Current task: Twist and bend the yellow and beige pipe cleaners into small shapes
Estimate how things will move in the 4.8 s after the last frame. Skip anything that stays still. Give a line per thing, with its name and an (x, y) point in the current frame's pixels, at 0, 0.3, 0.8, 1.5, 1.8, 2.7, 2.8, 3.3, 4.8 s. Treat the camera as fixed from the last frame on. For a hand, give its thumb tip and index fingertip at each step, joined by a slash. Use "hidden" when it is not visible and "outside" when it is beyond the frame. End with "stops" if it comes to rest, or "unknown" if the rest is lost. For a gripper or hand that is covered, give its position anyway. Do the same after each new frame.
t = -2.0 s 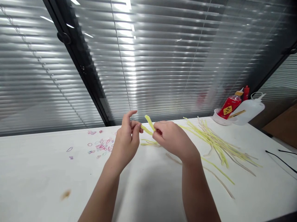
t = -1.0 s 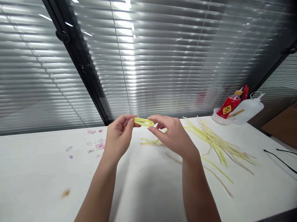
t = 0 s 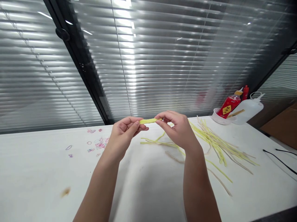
yellow pipe cleaner: (148, 121) (150, 121) (151, 118) (152, 119) (154, 119) (156, 124) (156, 124) (155, 127) (150, 156)
left hand: (142, 121)/(144, 121) (142, 120)/(143, 120) (144, 123)/(144, 116) (143, 124)/(147, 119) (143, 124)/(146, 120) (145, 127)/(149, 128) (146, 128)/(149, 130) (148, 130)/(150, 136) (152, 136)/(153, 135)
right hand: (160, 121)/(155, 121) (160, 124)/(157, 116) (164, 119)/(161, 117) (164, 119)/(161, 118) (158, 122)/(157, 118) (156, 126)/(155, 124) (156, 126)/(155, 126) (155, 128)/(155, 128) (164, 146)/(161, 143)

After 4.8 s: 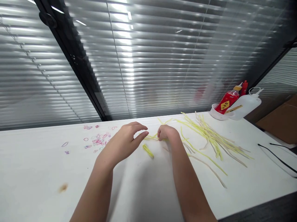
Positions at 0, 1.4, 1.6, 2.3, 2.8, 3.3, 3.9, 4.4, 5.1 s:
yellow pipe cleaner: (160, 138) (161, 125) (160, 125) (159, 119) (155, 115) (155, 108) (138, 93) (136, 97) (152, 114)
left hand: (148, 133)/(150, 131) (140, 123)/(144, 124) (139, 124)/(143, 125) (132, 119)/(137, 120) (128, 116)/(130, 118) (128, 117)/(132, 117) (141, 120)/(144, 126) (141, 120)/(145, 123) (147, 126)/(149, 126)
right hand: (162, 141)/(159, 139) (160, 125)/(154, 127) (158, 125)/(153, 127) (167, 120)/(164, 123) (179, 118)/(177, 118) (187, 117)/(185, 114) (159, 125)/(154, 123) (151, 131)/(145, 133) (157, 114)/(154, 114)

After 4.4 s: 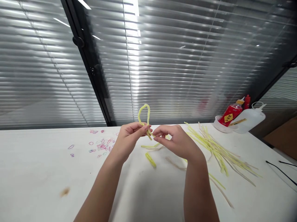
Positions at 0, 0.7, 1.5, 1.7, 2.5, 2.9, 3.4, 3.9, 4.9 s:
yellow pipe cleaner: (146, 105) (159, 122) (152, 124) (152, 125) (151, 135) (146, 144) (147, 141) (149, 140) (157, 137)
left hand: (149, 127)/(153, 130) (154, 133)/(156, 133) (149, 129)/(152, 127) (149, 129)/(152, 127) (151, 129)/(151, 131) (153, 130)/(152, 136) (154, 128)/(157, 132) (156, 130)/(157, 143) (157, 136)/(160, 148)
right hand: (158, 138)/(152, 140) (165, 122)/(162, 123) (156, 128)/(152, 127) (156, 128)/(152, 127) (152, 131)/(154, 131) (153, 135)/(150, 129) (155, 130)/(154, 129) (158, 127)/(154, 130) (168, 118)/(168, 120)

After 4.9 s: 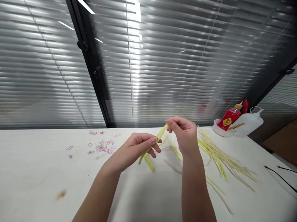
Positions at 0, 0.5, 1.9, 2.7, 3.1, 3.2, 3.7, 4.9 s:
yellow pipe cleaner: (156, 139) (162, 131) (161, 140) (168, 136) (161, 144) (161, 147) (164, 144) (159, 142)
left hand: (157, 139)/(160, 151) (155, 137)/(156, 152) (156, 151)/(158, 156) (158, 142)/(158, 151) (155, 151)/(155, 158) (155, 155)/(156, 161) (158, 161)/(156, 161) (155, 155)/(152, 156)
right hand: (168, 121)/(167, 123) (163, 126)/(161, 128) (162, 134)/(159, 138) (164, 134)/(165, 141) (160, 143)/(164, 150) (160, 146)/(163, 152) (157, 145)/(164, 154) (154, 147)/(155, 150)

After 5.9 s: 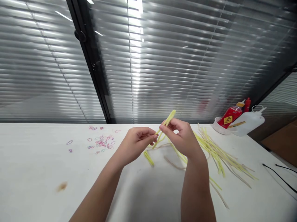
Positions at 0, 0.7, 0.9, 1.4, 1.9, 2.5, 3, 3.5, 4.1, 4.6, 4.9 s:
yellow pipe cleaner: (162, 127) (161, 124) (161, 125) (165, 126) (165, 129) (164, 124) (169, 130) (164, 126) (164, 124) (164, 126) (160, 129)
left hand: (157, 136)/(158, 142) (156, 134)/(160, 141) (156, 135)/(159, 145) (154, 134)/(145, 148) (153, 138)/(145, 151) (155, 137)/(152, 148) (155, 140)/(154, 150) (156, 138)/(164, 144) (156, 138)/(168, 139) (152, 135)/(161, 138) (149, 143)/(156, 146)
right hand: (163, 126)/(164, 132) (161, 121)/(164, 129) (161, 121)/(164, 129) (165, 128)/(158, 126) (163, 131)/(160, 128) (162, 126)/(162, 128) (167, 133)/(165, 128) (163, 125)/(164, 123) (163, 123)/(166, 120) (164, 124)/(167, 121) (160, 126)/(163, 125)

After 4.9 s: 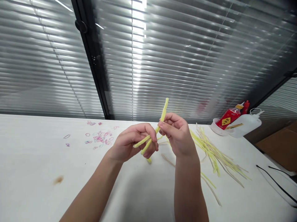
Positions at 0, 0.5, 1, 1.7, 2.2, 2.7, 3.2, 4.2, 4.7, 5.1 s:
yellow pipe cleaner: (160, 126) (161, 127) (159, 129) (150, 116) (144, 118) (144, 118) (144, 119) (140, 118) (140, 119) (144, 122)
left hand: (148, 139)/(155, 143) (152, 134)/(158, 126) (157, 144)/(170, 142) (149, 126)/(153, 122) (146, 120)/(149, 118) (146, 119)/(146, 116) (146, 119)/(145, 115) (143, 118)/(143, 114) (143, 117)/(142, 116) (145, 119)/(147, 116)
right hand: (159, 123)/(163, 123) (162, 122)/(165, 123) (156, 124)/(158, 123) (148, 126)/(153, 126) (146, 126)/(146, 127) (147, 127)/(147, 129) (147, 127)/(149, 129) (144, 127)/(139, 125) (145, 127)/(139, 129) (147, 129)/(143, 131)

